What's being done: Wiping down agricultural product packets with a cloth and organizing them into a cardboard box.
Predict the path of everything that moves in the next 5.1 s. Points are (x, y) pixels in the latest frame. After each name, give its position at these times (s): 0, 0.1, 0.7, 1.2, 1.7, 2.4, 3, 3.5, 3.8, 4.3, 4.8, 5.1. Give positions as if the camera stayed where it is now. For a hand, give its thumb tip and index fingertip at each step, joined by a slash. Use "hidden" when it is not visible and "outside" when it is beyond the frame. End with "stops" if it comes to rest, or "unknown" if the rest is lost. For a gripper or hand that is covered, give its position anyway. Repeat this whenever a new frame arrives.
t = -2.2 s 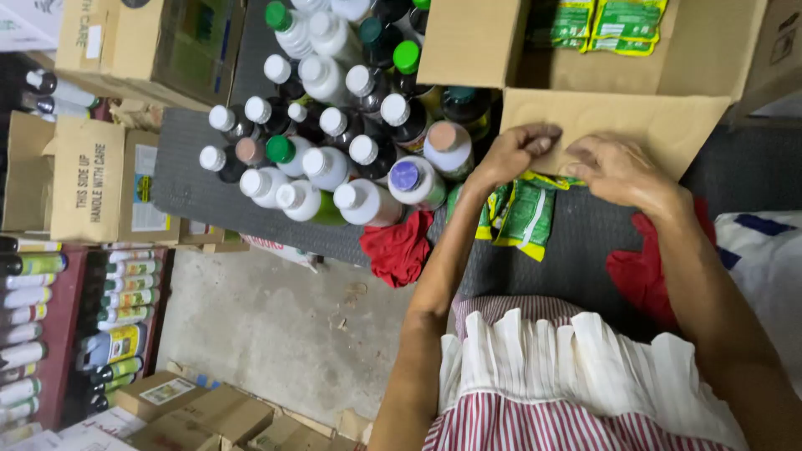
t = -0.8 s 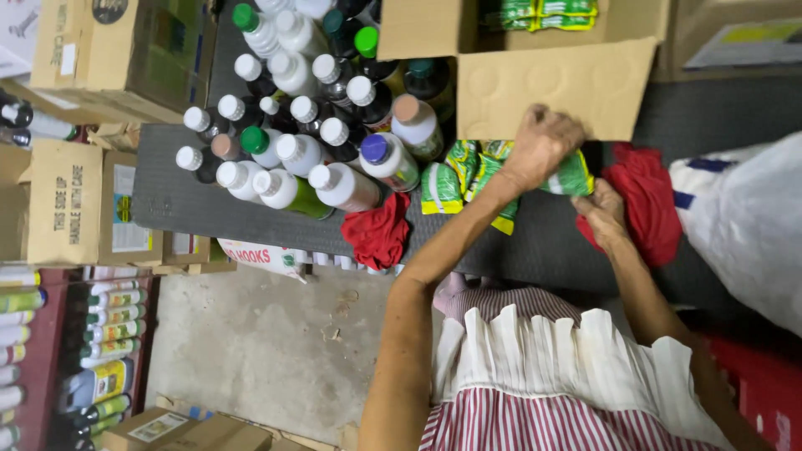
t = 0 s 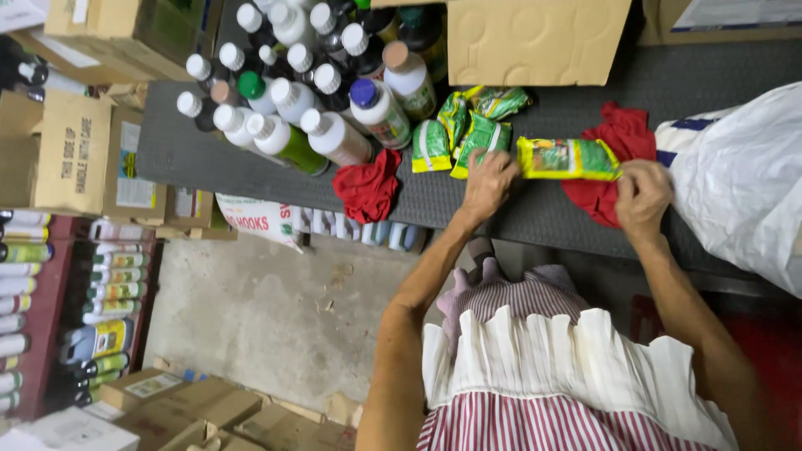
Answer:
green and yellow product packet: (568, 159) (550, 192) (538, 216) (545, 213) (551, 177) (542, 181) (530, 184) (534, 179) (537, 166) (542, 176) (536, 166) (540, 168)
red wiping cloth: (614, 160) (614, 160) (614, 160) (614, 160) (614, 160) (614, 160) (614, 160) (605, 198) (548, 179) (623, 195) (564, 181) (615, 196)
left hand: (507, 179)/(513, 173) (500, 208)/(504, 204) (502, 190)/(492, 190) (505, 191)/(498, 190) (541, 143)/(543, 116) (528, 220)/(530, 217) (510, 221)/(513, 222) (512, 216)/(517, 219) (514, 221)/(522, 222) (521, 215)/(524, 218) (519, 214)/(523, 219) (520, 209)/(524, 212)
right hand: (630, 174)/(627, 176) (607, 206)/(605, 202) (572, 196)/(574, 193) (590, 193)/(589, 193) (595, 226)/(593, 213) (565, 213)/(563, 214) (593, 201)/(610, 180) (607, 218)/(611, 201) (529, 223)/(517, 205) (612, 214)/(603, 201) (530, 220)/(522, 211) (570, 210)/(567, 194)

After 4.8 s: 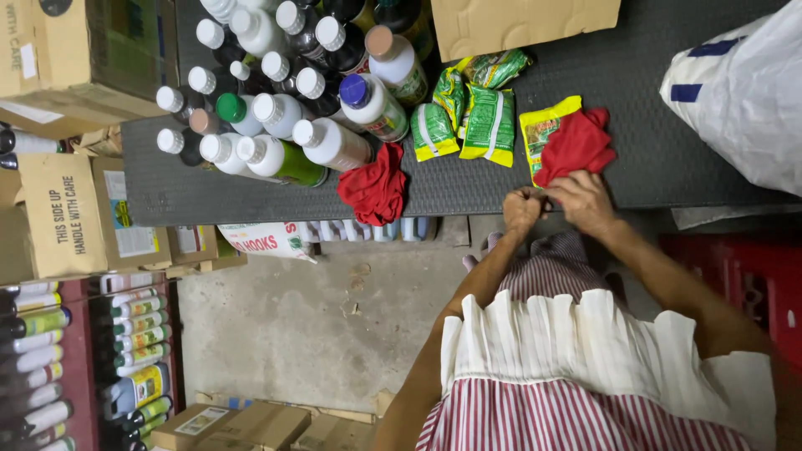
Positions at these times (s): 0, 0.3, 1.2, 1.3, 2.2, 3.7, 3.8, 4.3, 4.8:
green and yellow product packet: (549, 140) (553, 141) (557, 153) (559, 151) (557, 135) (592, 131) (584, 135) (587, 146) (584, 146)
red wiping cloth: (575, 147) (631, 149) (566, 110) (572, 94) (636, 77) (677, 118) (653, 118) (605, 120) (625, 100)
left hand: (541, 194)/(546, 198) (542, 188)/(545, 190) (532, 175)/(527, 177) (533, 174)/(526, 175) (526, 167)/(528, 172) (558, 174)/(566, 161) (547, 162)/(543, 151) (543, 159)/(531, 146) (549, 157)/(532, 149)
right hand: (558, 200)/(548, 192) (597, 180)/(592, 165) (541, 154)/(530, 133) (551, 129)/(538, 112) (620, 99)/(599, 85) (691, 104)/(708, 76) (659, 108)/(680, 77) (573, 151)/(560, 128) (592, 113)/(585, 98)

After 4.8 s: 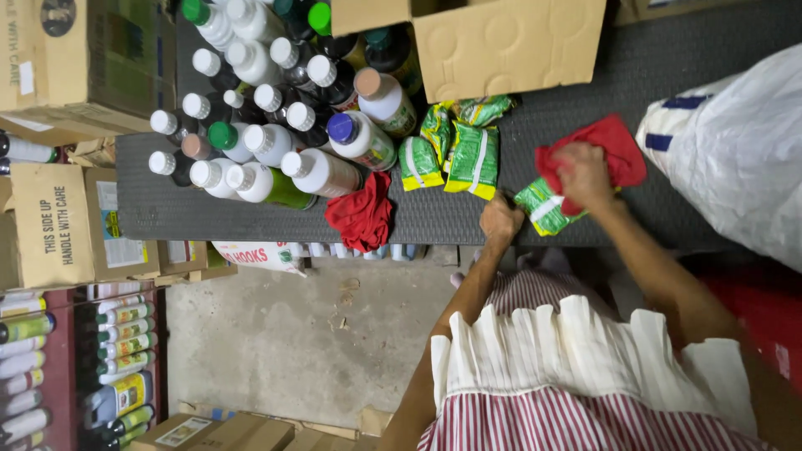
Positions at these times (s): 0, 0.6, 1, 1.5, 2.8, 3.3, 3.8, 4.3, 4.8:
green and yellow product packet: (555, 198) (553, 199) (548, 191) (551, 202) (552, 192) (559, 160) (554, 174) (542, 177) (544, 149)
red wiping cloth: (594, 158) (601, 168) (594, 153) (614, 167) (624, 155) (637, 179) (580, 165) (622, 161) (618, 188)
left hand: (522, 207)/(506, 198) (518, 197)/(511, 198) (506, 204)/(501, 205) (511, 224)/(509, 226) (530, 163)/(520, 156) (528, 153)/(528, 160) (521, 186)/(510, 193) (506, 185)/(499, 190) (541, 211)/(551, 194)
right hand: (561, 170)/(554, 156) (570, 183)/(557, 166) (576, 151)/(569, 140) (613, 158)/(608, 140) (595, 164)/(595, 150) (656, 170)/(665, 146) (536, 194)/(530, 173) (602, 157)/(600, 135) (591, 180)/(595, 163)

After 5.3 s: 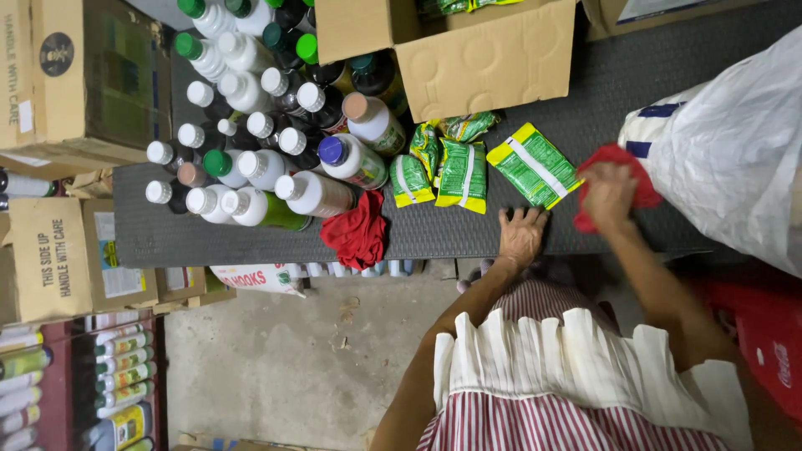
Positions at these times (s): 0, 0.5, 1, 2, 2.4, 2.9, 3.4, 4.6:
green and yellow product packet: (535, 167) (524, 169) (515, 159) outside (485, 12) (469, 13) (468, 22) (468, 22)
green and yellow product packet: (461, 175) (461, 175) (461, 175) (461, 175) (461, 175) (461, 175) (461, 175) (516, 206)
left hand: (539, 226)/(547, 211) (542, 220)/(537, 204) (517, 189)/(504, 184) outside outside outside (436, 123)/(431, 121) (497, 249)/(490, 234)
right hand: (591, 184)/(583, 178) (544, 189)/(560, 169) (523, 194)/(523, 186) outside outside outside (473, 121)/(468, 112) (556, 198)/(565, 192)

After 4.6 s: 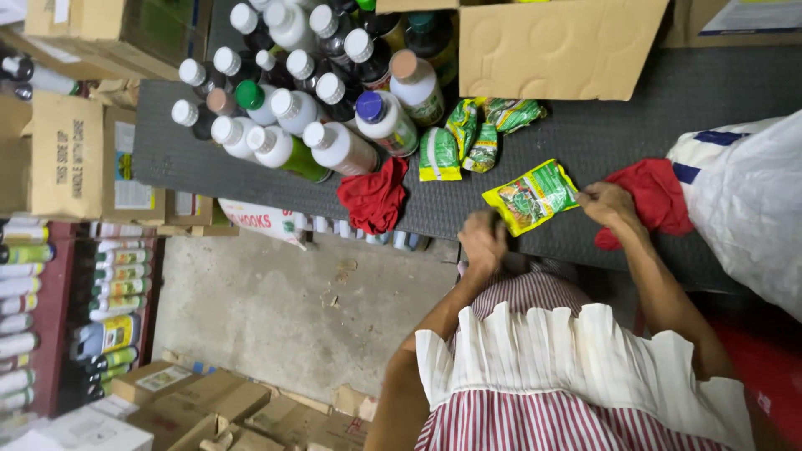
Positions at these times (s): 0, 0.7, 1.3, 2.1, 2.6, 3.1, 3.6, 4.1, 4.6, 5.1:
green and yellow product packet: (533, 197) (532, 205) (544, 205) (545, 191) (556, 182) (565, 174) (553, 180) (566, 200) (559, 190) (558, 189)
red wiping cloth: (648, 198) (648, 198) (648, 198) (634, 206) (557, 185) (634, 197) (615, 207) (595, 168) (618, 154) (582, 209)
left hand: (507, 230)/(504, 214) (487, 196)/(482, 196) (504, 197)/(504, 196) (511, 222)/(505, 221) (519, 219)/(516, 216) (528, 194)/(524, 192) (522, 169)/(513, 160) (542, 155)/(536, 156) (530, 156)/(526, 155) (533, 162)/(528, 162)
right hand: (578, 194)/(588, 190) (580, 189)/(581, 200) (585, 180)/(588, 182) (626, 215)/(630, 194) (529, 224)/(523, 202) (619, 197)/(622, 182) (583, 201)/(599, 173) (564, 166)/(568, 143) (610, 146)/(599, 134) (559, 227)/(549, 206)

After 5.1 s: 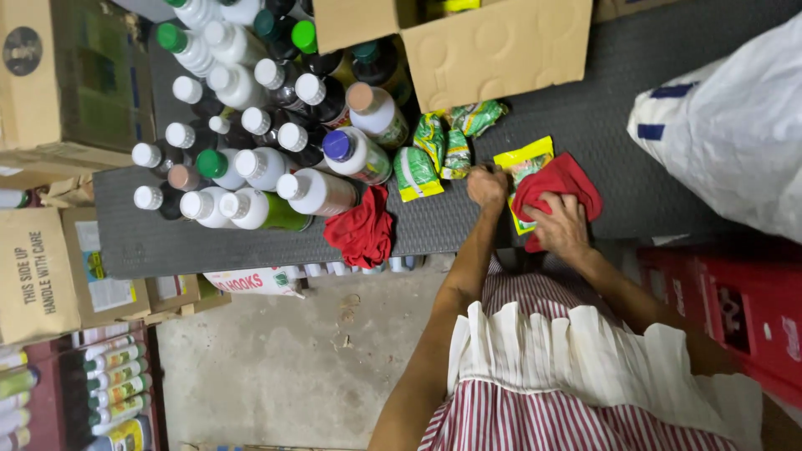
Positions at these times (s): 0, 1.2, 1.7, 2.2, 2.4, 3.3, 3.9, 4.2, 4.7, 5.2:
green and yellow product packet: (530, 182) (519, 197) (510, 192) (513, 196) (507, 189) (512, 190) (514, 189) (535, 171) (520, 181) (513, 187)
red wiping cloth: (558, 195) (587, 239) (573, 203) (544, 154) (552, 189) (599, 164) (614, 195) (615, 196) (584, 187) (541, 170)
left hand: (499, 168)/(494, 168) (513, 250)/(516, 245) (517, 251)/(521, 239) (515, 255)/(518, 238) (511, 255)/(516, 236) (518, 243)/(522, 227) (547, 221)/(547, 213) (525, 177)/(519, 172) (496, 202)/(495, 205) (497, 215)/(494, 212)
right hand: (539, 226)/(525, 209) (560, 241)/(561, 230) (545, 222)/(541, 205) (514, 162)/(505, 151) (526, 208)/(514, 196) (581, 163)/(581, 153) (588, 203)/(588, 188) (588, 203)/(588, 188) (565, 182)/(566, 167) (512, 182)/(506, 165)

